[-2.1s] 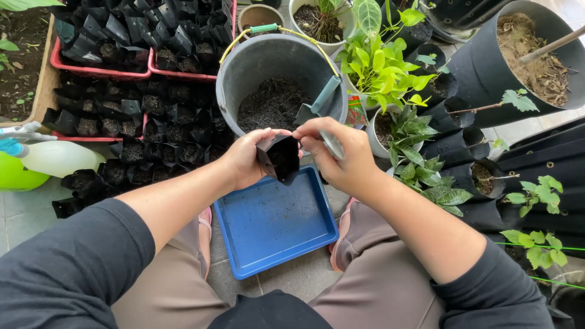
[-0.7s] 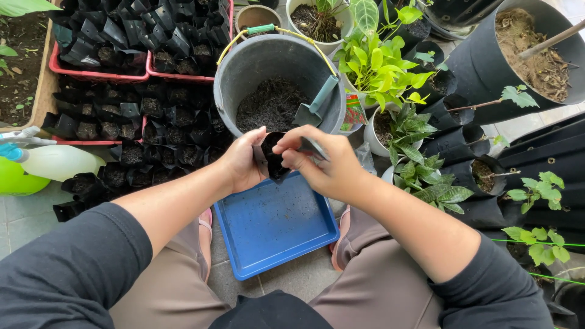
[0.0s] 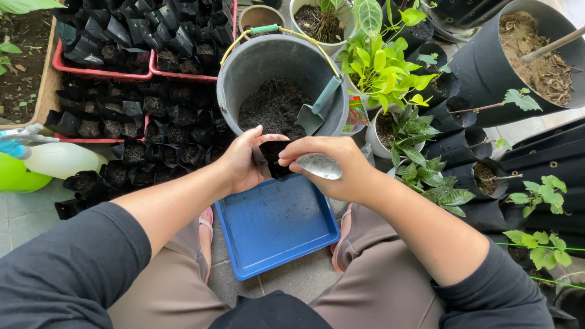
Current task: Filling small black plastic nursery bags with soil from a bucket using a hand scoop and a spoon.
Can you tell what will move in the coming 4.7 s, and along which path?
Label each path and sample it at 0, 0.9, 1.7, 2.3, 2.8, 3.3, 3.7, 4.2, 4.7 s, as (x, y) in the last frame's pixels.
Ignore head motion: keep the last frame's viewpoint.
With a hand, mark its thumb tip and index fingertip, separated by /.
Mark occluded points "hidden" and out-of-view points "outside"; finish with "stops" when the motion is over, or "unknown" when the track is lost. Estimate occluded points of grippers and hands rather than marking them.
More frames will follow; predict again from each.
small black plastic nursery bag: (274, 160) (242, 139) (261, 155) (263, 150) (111, 76) (39, 106) (58, 136) (109, 194) (108, 197)
metal spoon: (315, 165) (307, 131) (279, 132) (282, 130) (362, 124) (358, 129) (350, 128) (348, 133) (345, 135)
left hand: (259, 124)/(286, 136) (213, 102)/(249, 117) (237, 123)/(264, 135) (259, 140)/(267, 135) (80, 74)/(109, 67) (7, 108)/(37, 98) (33, 134)/(54, 125) (102, 186)/(99, 179) (107, 187)/(94, 181)
right hand: (291, 159)/(285, 159) (299, 132)/(298, 134) (280, 145)/(278, 136) (278, 145)/(279, 128) (355, 142)/(358, 122) (353, 147)/(354, 128) (345, 145)/(346, 129) (344, 150)/(344, 132) (341, 153)/(340, 134)

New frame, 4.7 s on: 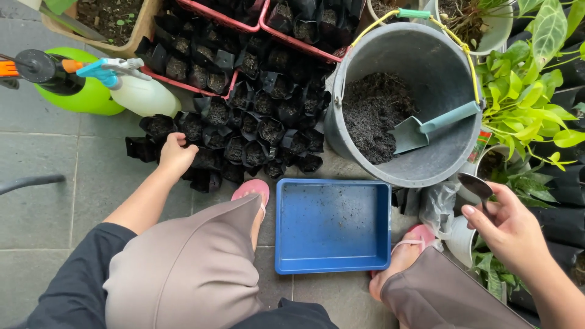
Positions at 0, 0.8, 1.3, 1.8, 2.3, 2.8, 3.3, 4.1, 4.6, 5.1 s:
small black plastic nursery bag: (190, 157) (197, 143) hidden hidden hidden hidden hidden hidden hidden hidden
metal spoon: (481, 195) (473, 207) (457, 179) (437, 183) (425, 237) (433, 238) (454, 222) outside outside outside
blue plastic tray: (333, 226) (333, 226) (333, 226) (333, 226) (341, 221) (335, 219) (332, 240) (357, 175) (432, 144) outside
left hand: (193, 149)/(181, 137) (208, 149)/(194, 140) (280, 90)/(276, 106) (385, 206)/(378, 200) (309, 206)/(297, 188) (293, 214)/(290, 205) (292, 216)/(293, 203) (285, 169)/(290, 147) (350, 135)/(344, 108) (416, 107)/(409, 77)
right hand: (469, 214)/(473, 189) (482, 240)/(477, 214) (471, 206)/(463, 187) (446, 203)/(446, 186) (439, 252)/(428, 246) (444, 256)/(441, 253) (475, 239)/(469, 252) (573, 223)/(573, 224) (553, 184)/outside outside

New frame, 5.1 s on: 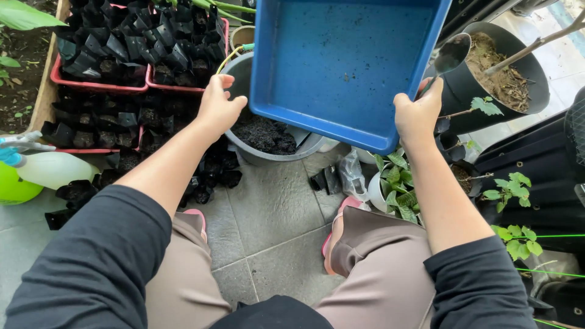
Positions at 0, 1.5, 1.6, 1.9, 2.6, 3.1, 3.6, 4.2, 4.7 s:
metal spoon: (439, 71) (333, 116) (332, 118) (329, 119) (335, 113) (333, 109) (336, 111) (334, 108) (336, 98)
blue plastic tray: (346, 59) (285, 102) (284, 103) (282, 101) (291, 100) (289, 100) (290, 100) (288, 100) (289, 90)
left hand: (242, 99)/(230, 81) (241, 122)/(236, 113) (237, 121)/(236, 115) (232, 118)/(235, 114) (231, 123)/(239, 115) (231, 125)/(238, 118) (228, 126)/(235, 120) stops
right hand: (402, 100)/(417, 90) (347, 110)/(343, 110) (347, 110)/(342, 112) (342, 108)/(340, 111) (351, 101)/(347, 106) (353, 101)/(345, 103) (355, 100)/(347, 103) stops

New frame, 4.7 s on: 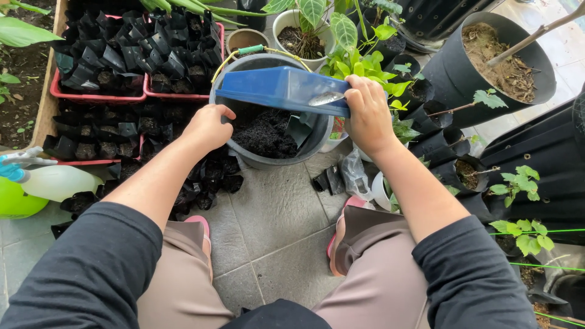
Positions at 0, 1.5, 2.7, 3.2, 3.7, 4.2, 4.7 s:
metal spoon: (335, 97) (392, 120) (378, 132) (355, 145) (329, 194) (325, 154) (292, 124)
blue plastic tray: (287, 90) (276, 186) (268, 251) (273, 248) (272, 246) stops
teal hand scoop: (303, 125) (303, 125) (303, 125) (303, 125) (303, 125) (303, 125) (292, 119)
left hand: (225, 127)/(232, 120) (201, 208)/(195, 198) (217, 268)/(211, 260) (260, 293)/(259, 275) (254, 296)/(260, 289) (270, 169)/(270, 172) (273, 174)/(273, 172)
right hand: (355, 94)/(346, 98) (371, 146)/(385, 142) (364, 161)/(375, 154) (351, 175)/(360, 166) (342, 218)/(346, 210) (338, 170)/(331, 165) (318, 137)/(305, 130)

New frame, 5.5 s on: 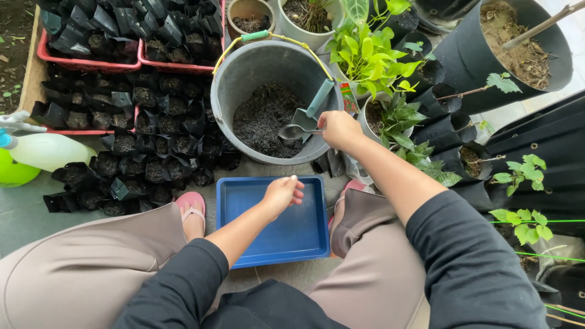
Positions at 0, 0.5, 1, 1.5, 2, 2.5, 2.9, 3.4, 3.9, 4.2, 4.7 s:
metal spoon: (305, 132) (280, 97) (270, 83) (265, 79) (264, 78) (274, 81) (274, 83) (271, 99) (264, 107) stops
teal hand scoop: (311, 111) (311, 111) (311, 111) (311, 111) (311, 111) (311, 111) (306, 111) (314, 92) (310, 82) (306, 85) (313, 79)
left hand: (293, 177)/(301, 187) (292, 102)/(290, 105) (276, 90)/(277, 94) (271, 88)/(272, 90) (267, 87)/(270, 92) (272, 95)/(272, 102) (268, 97)/(271, 104) (263, 107)/(266, 116) (256, 115)/(254, 121) (258, 119)/(256, 123) (259, 120)/(254, 124)
right hand: (325, 133)/(322, 130) (298, 116)/(299, 109) (303, 99)/(300, 95) (276, 109)/(276, 107) (300, 124)/(294, 124) (312, 107)/(306, 96) (314, 121)/(314, 117) (339, 112)/(337, 115) (342, 124)/(337, 111) (335, 125)/(328, 111) (335, 122)/(329, 108)

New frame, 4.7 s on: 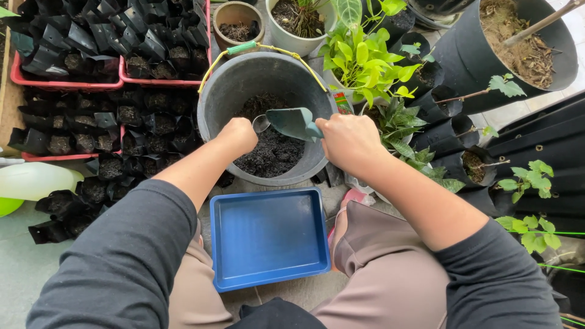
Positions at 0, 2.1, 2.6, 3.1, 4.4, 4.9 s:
teal hand scoop: (303, 125) (296, 125) (307, 116) (317, 108) (291, 115) (300, 119)
left hand: (249, 138)/(245, 141) (246, 135)/(244, 143) (254, 136)/(244, 142) (243, 130)/(242, 140) stops
right hand: (328, 141)/(322, 125) (329, 137)/(317, 124) (335, 133)/(323, 119) (342, 126)/(333, 111) (316, 140)/(306, 119) (320, 141)/(310, 120)

